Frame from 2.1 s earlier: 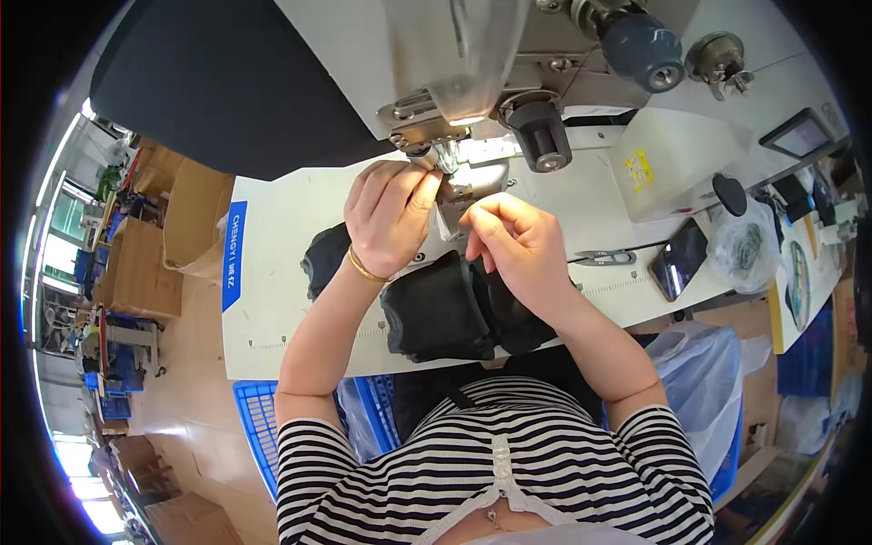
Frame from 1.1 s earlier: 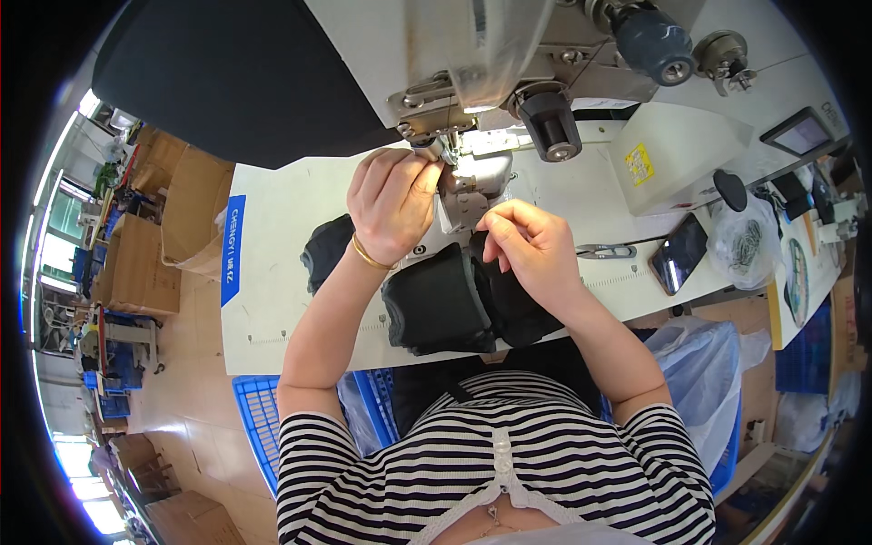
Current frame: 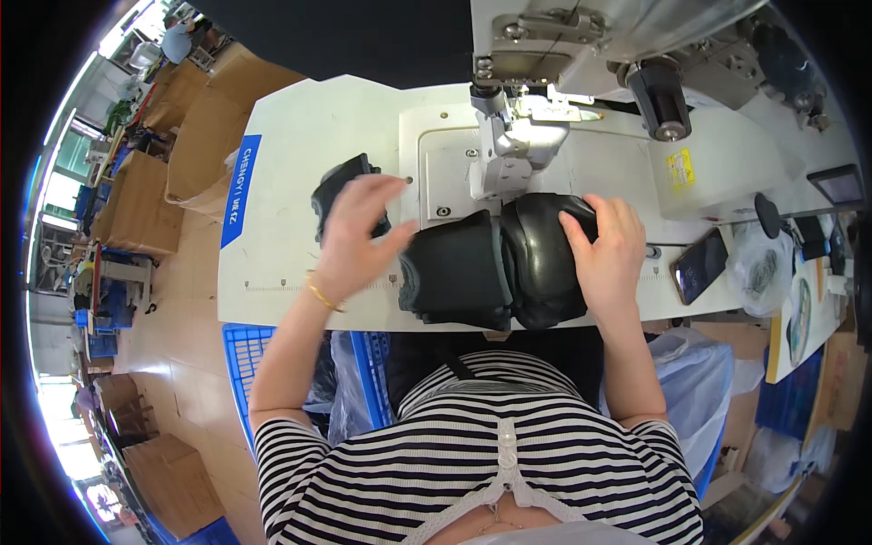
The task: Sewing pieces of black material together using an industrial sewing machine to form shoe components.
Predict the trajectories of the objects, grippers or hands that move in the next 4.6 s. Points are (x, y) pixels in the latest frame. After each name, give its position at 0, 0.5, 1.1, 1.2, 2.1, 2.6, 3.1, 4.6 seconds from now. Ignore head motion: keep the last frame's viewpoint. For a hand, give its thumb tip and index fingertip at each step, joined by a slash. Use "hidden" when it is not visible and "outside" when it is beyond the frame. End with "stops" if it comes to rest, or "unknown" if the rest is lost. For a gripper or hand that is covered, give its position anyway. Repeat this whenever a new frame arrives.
black fabric piece with grey edges: (454, 267) (479, 267) (503, 276) (508, 273) (497, 251) (482, 205) (490, 181) (476, 166)
left hand: (404, 226)/(402, 185) (471, 237)/(470, 221) (501, 258)/(506, 249) (500, 254)/(499, 242) (485, 209)/(483, 200) (472, 154)/(471, 146) (483, 126)/(484, 121) (476, 122)/(482, 103)
right hand: (567, 220)/(588, 198) (589, 218)/(596, 202) (537, 250)/(541, 228) (544, 250)/(548, 226) (531, 244)/(530, 224) (526, 226)/(521, 221) (539, 193)/(524, 190) (527, 199)/(511, 203)

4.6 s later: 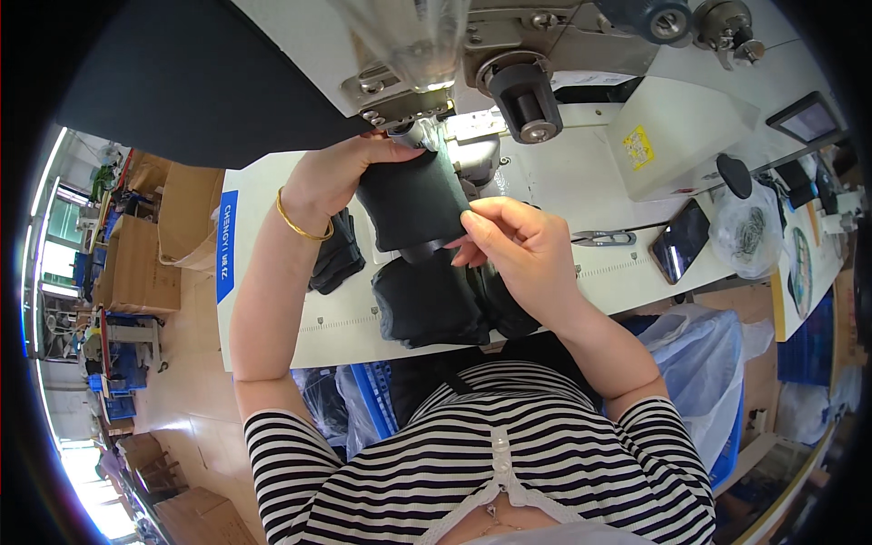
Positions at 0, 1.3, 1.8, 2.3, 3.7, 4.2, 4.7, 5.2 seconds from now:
black fabric piece with grey edges: (413, 200) (427, 164) (422, 166) (422, 166) (411, 144) (410, 164) (319, 192) (308, 241)
black fabric piece with grey edges: (425, 300) (425, 300) (425, 300) (425, 300) (425, 300) (425, 300) (425, 300) (403, 315)
glossy black leather piece: (504, 297) (504, 297) (504, 297) (504, 297) (504, 297) (504, 297) (505, 258) (503, 257)
left hand: (414, 153)/(419, 133) (434, 201)/(438, 185) (429, 217)/(448, 198) (415, 206)/(435, 187) (414, 166)/(420, 151) (409, 162)/(400, 140) (307, 218)/(309, 182) (443, 266)/(433, 239)
right hand: (471, 219)/(458, 226) (464, 194)/(462, 205) (463, 189)/(455, 208) (458, 187)/(448, 202) (461, 205)/(446, 216) (491, 210)/(497, 192) (513, 232)/(537, 200) (544, 222)/(556, 194)

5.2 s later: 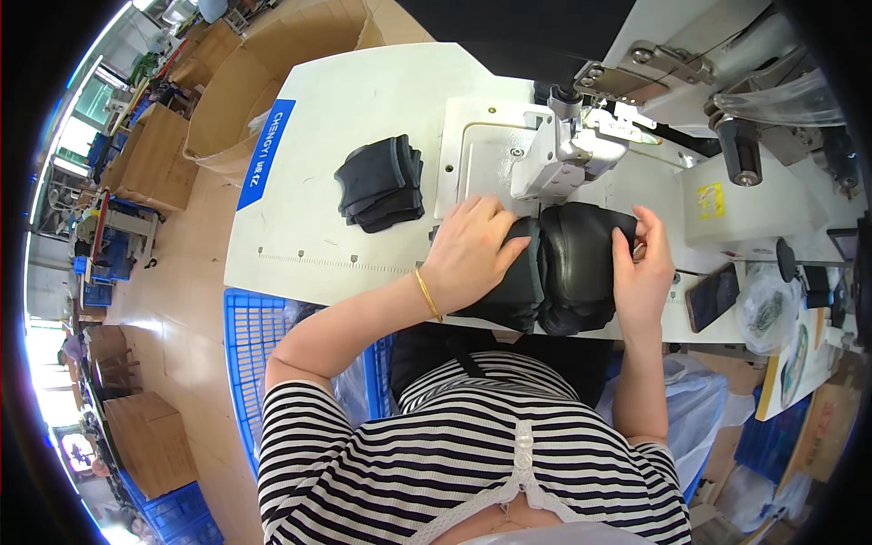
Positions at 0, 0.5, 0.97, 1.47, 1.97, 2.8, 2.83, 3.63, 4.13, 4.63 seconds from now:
black fabric piece with grey edges: (507, 277) (553, 285) (572, 272) (573, 270) (562, 220) (559, 183) (558, 184) (547, 171) (546, 157) (579, 157)
glossy black leather piece: (580, 253) (624, 253) (635, 233) hidden hidden hidden hidden hidden hidden hidden
left hand: (513, 242)/(512, 212) (535, 256)/(545, 246) (556, 244)/(555, 235) (561, 235)/(565, 218) (530, 172)/(531, 158) (548, 127)/(544, 120) (548, 128)/(544, 120) (542, 124)/(538, 114) (517, 87)/(528, 69) (550, 182)/(554, 139)
right hand: (617, 235)/(637, 214) (614, 243)/(620, 227) (591, 253)/(587, 237) (587, 246)/(588, 231) (582, 250)/(579, 235) (593, 207)/(575, 201) (594, 207)/(575, 201) (575, 217)/(559, 210) (576, 185)/(560, 178) (578, 184)/(562, 173)

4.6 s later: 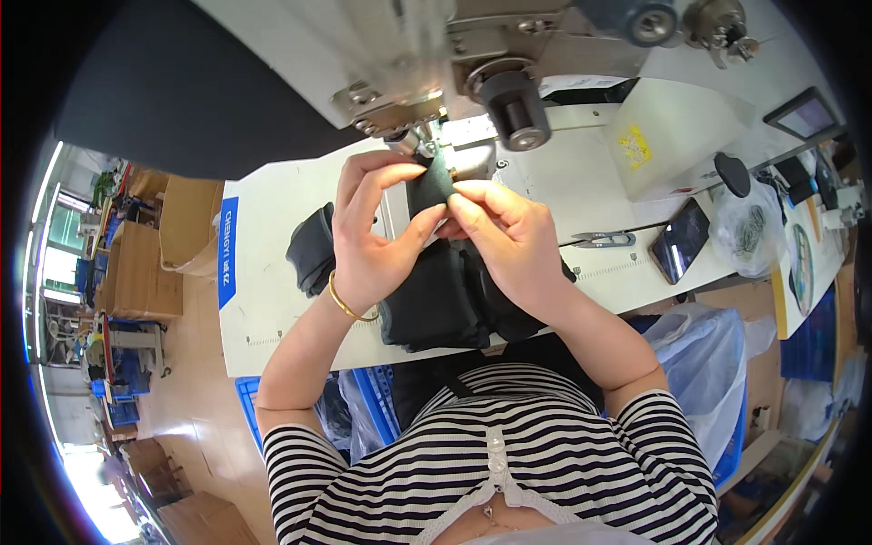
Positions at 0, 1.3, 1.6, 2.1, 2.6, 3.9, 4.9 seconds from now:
black fabric piece with grey edges: (431, 185) (425, 172) (422, 167) (416, 149) (410, 150) (313, 241) (313, 251)
black fabric piece with grey edges: (429, 297) (429, 297) (429, 297) (429, 297) (429, 297) (429, 297) (447, 294)
glossy black leather piece: (505, 296) (505, 296) (505, 296) (505, 296) (505, 296) (510, 258) (511, 255)
left hand: (436, 210)/(418, 173) (421, 225)/(434, 191) (412, 205)/(429, 190) (413, 198)/(421, 165) (414, 168)/(417, 154) (312, 261)/(314, 229) (440, 274)/(434, 262)
right hand: (459, 203)/(446, 197) (459, 206)/(458, 221) (451, 196)/(449, 214) (460, 197)/(445, 209) (449, 211)/(438, 225) (519, 238)/(536, 206) (519, 233)/(528, 203)

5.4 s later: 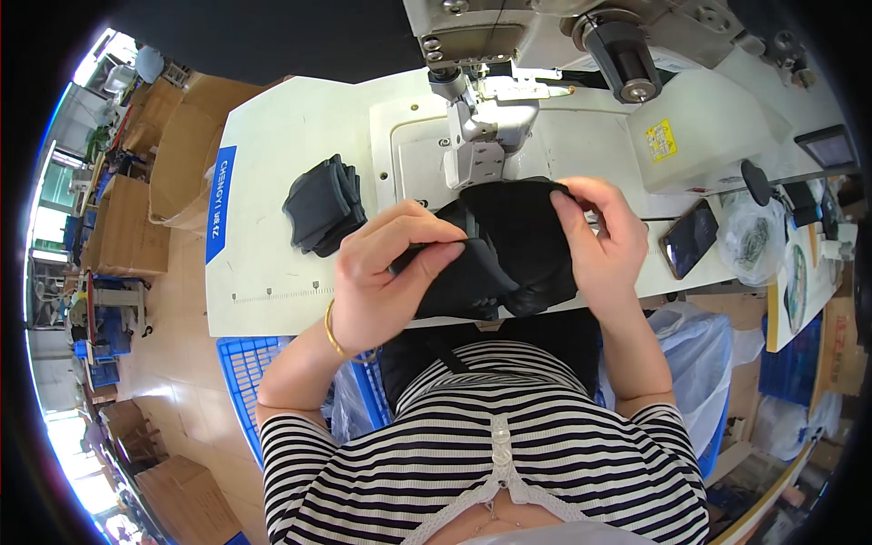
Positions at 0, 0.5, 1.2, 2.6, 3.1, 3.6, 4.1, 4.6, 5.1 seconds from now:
black fabric piece with grey edges: (466, 272) (482, 261) (483, 262) (451, 173) (448, 167) (446, 165) (437, 150) (462, 141) (464, 121)
glossy black leather piece: (522, 232) (499, 216) hidden hidden hidden hidden hidden hidden hidden
left hand: (453, 247)/(454, 239) (475, 228)/(462, 221) (483, 224)/(479, 211) (454, 114)/(449, 105) (448, 104)/(451, 95) (449, 114)/(450, 103) (430, 93)/(434, 58) (468, 170)/(454, 130) (465, 164)/(466, 144)
right hand: (553, 200)/(561, 185) (508, 238)/(507, 220) (508, 231)/(508, 218) (503, 177)/(489, 175) (506, 170)/(486, 168) (501, 196)/(484, 194) (493, 165)/(475, 167) (487, 155)/(473, 152) (499, 163)/(485, 167)

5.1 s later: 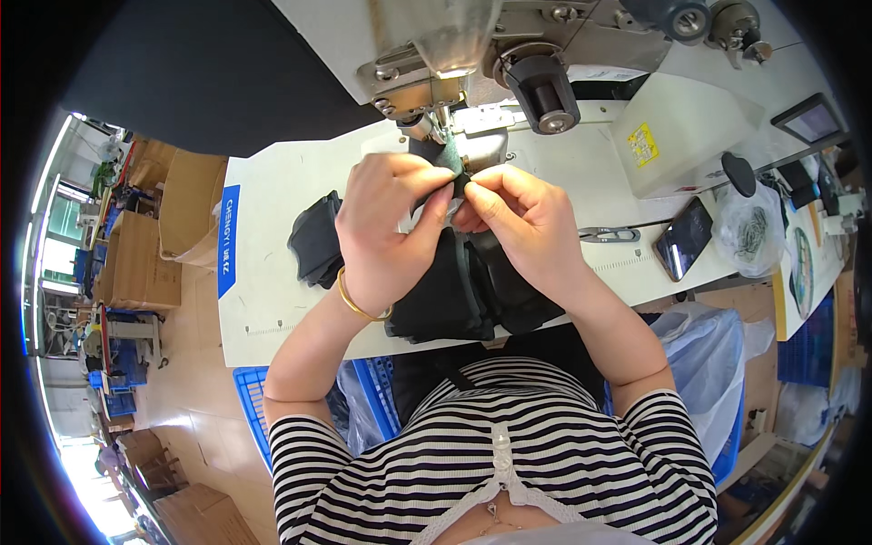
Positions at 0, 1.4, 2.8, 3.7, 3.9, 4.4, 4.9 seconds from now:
black fabric piece with grey edges: (436, 158) (444, 157) (417, 156) (326, 225) (325, 231) (304, 236) (286, 253)
stack of sewn black components: (316, 243) (316, 243) (316, 243) (329, 234) (322, 237) (295, 247) (279, 267)
left hand: (444, 197)/(440, 179) (418, 192)/(432, 154) (414, 156)/(411, 127) (347, 253)/(306, 217) (342, 260)/(300, 224) (309, 261)/(269, 226) (292, 263)/(287, 240)
right hand: (475, 192)/(464, 197) (468, 181)/(455, 197) (477, 257)/(470, 266) (336, 219)/(344, 222) (309, 227)/(329, 230) (327, 236)/(318, 207) (303, 252)/(307, 220)

